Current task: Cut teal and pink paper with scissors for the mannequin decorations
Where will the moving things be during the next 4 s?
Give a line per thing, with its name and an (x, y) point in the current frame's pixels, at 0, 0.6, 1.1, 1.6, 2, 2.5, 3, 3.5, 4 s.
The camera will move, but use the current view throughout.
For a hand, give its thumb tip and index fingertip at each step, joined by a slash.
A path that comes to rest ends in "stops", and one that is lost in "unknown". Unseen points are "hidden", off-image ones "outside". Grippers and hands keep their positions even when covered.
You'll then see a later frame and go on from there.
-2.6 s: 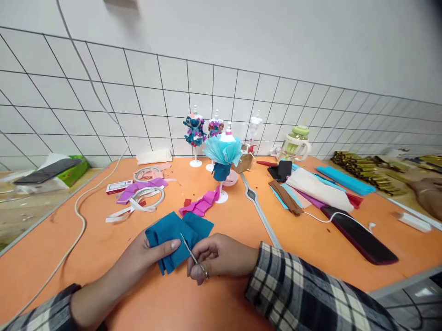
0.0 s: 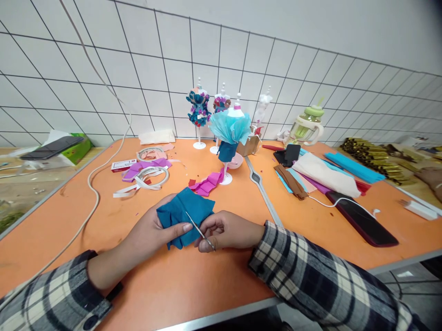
small metal scissors: (200, 233) (200, 234) (201, 232) (200, 233) (199, 242) stops
folded teal paper piece: (173, 217) (173, 218) (172, 217) (169, 213) (171, 226) (171, 228) stops
left hand: (194, 225)/(187, 210) (195, 227)/(189, 210) (194, 223)/(186, 215) (186, 212)/(179, 190) (186, 226)/(187, 213) (183, 228)/(188, 221) (194, 233)/(186, 232) (196, 238)/(188, 235) (189, 229)/(190, 231)
right hand: (194, 261)/(203, 248) (194, 262)/(197, 250) (194, 262)/(196, 246) (193, 256)/(191, 248) (200, 271)/(183, 259) (202, 270)/(187, 259) (201, 273)/(192, 260) (203, 278)/(193, 261) (204, 281)/(188, 259)

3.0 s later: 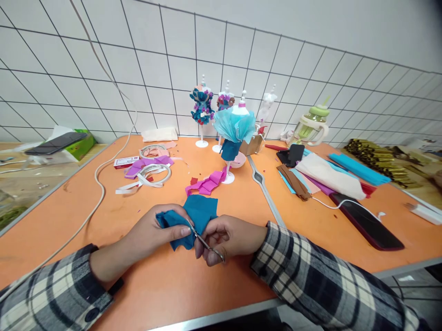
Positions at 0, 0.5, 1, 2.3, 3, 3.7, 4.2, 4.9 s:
folded teal paper piece: (176, 227) (177, 229) (176, 226) (175, 233) (174, 231) (176, 235) stops
left hand: (195, 231)/(188, 230) (198, 236)/(190, 233) (191, 227)/(192, 229) (194, 237)/(193, 238) (190, 230)/(196, 232) (191, 237)/(198, 240) stops
right hand: (203, 272)/(194, 258) (204, 277)/(194, 259) (205, 279)/(190, 257) (205, 283)/(191, 261) (200, 287)/(189, 260) (202, 288)/(188, 261) (204, 287)/(190, 261) (207, 282)/(193, 254)

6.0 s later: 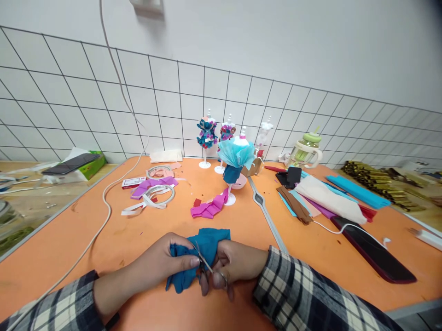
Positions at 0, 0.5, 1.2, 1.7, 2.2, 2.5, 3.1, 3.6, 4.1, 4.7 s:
small metal scissors: (207, 263) (250, 214) (254, 224) stops
teal paper strip: (211, 243) (211, 239) (221, 244) (211, 248) (209, 240) (200, 230) (202, 224) (208, 226) (205, 222) (213, 222)
folded teal paper piece: (182, 268) (182, 261) (204, 282) (216, 215) (173, 190) (167, 198) stops
pink paper strip: (211, 207) (211, 207) (211, 207) (221, 198) (173, 179) (169, 183) stops
purple paper piece: (152, 186) (152, 186) (152, 186) (152, 186) (134, 184) stops
white tape roll with loose strips: (157, 197) (157, 197) (157, 197) (157, 197) (131, 195) (135, 197) stops
left hand: (202, 260)/(198, 272) (200, 251)/(200, 256) (201, 280)/(222, 252) (203, 217)/(219, 210) (171, 196)/(178, 191) (173, 217)/(185, 210) (172, 224)/(182, 229) (189, 241)/(193, 238) (188, 230)/(180, 240) (196, 243)/(204, 224)
right hand: (215, 297)/(196, 278) (251, 230)/(244, 215) (253, 234)/(251, 220) (211, 278)/(207, 254) (217, 251)/(213, 251) (201, 254)/(202, 238) (228, 229)/(224, 230) (238, 234)/(226, 235) (229, 226)/(230, 231) (225, 227)/(231, 230)

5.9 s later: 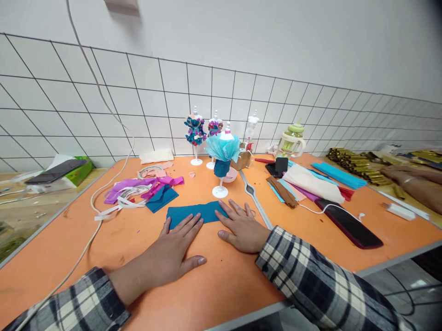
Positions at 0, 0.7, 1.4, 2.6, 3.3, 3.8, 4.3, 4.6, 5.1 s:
teal paper strip: (196, 214) (197, 213) (201, 217) (201, 226) (216, 227) (231, 190) (232, 178) (231, 177) (228, 190)
mini mannequin with turquoise ruffle dress: (222, 157) (222, 157) (222, 157) (222, 157) (222, 157) (220, 155) (218, 152) (216, 150) (217, 155)
left hand: (207, 259)/(207, 222) (204, 260)/(208, 220) (186, 231)/(194, 219) (189, 234)/(192, 228) (192, 220)/(197, 215) (207, 157)/(216, 160) unknown
right hand: (218, 232)/(216, 211) (211, 240)/(205, 213) (217, 224)/(218, 227) (217, 223)/(216, 225) (206, 212)/(202, 214) (227, 181)/(225, 177) (230, 168)/(227, 163) (232, 169)/(225, 156) (222, 176)/(221, 174)

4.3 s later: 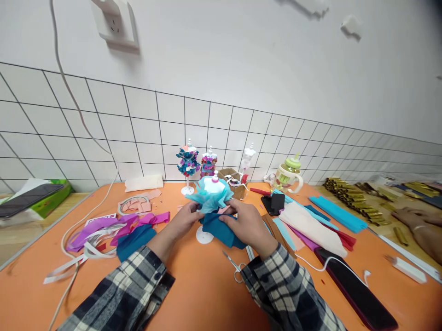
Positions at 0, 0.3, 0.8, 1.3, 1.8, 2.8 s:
teal paper strip: (224, 230) (222, 233) (215, 270) (219, 253) (225, 256) (211, 243)
mini mannequin with turquoise ruffle dress: (209, 203) (207, 204) (207, 214) (207, 224) (208, 229) (201, 220)
right hand: (222, 216)/(220, 209) (224, 221)/(217, 204) (210, 245)/(209, 243) (215, 226)/(229, 218) (217, 229)/(230, 220) (224, 226)/(221, 227)

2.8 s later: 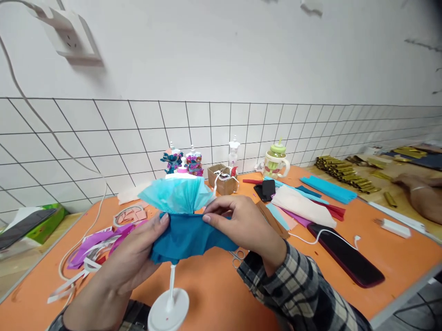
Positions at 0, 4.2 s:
teal paper strip: (193, 236) (204, 243)
mini mannequin with turquoise ruffle dress: (178, 216) (188, 215)
right hand: (204, 219)/(201, 220) (190, 225)/(194, 219)

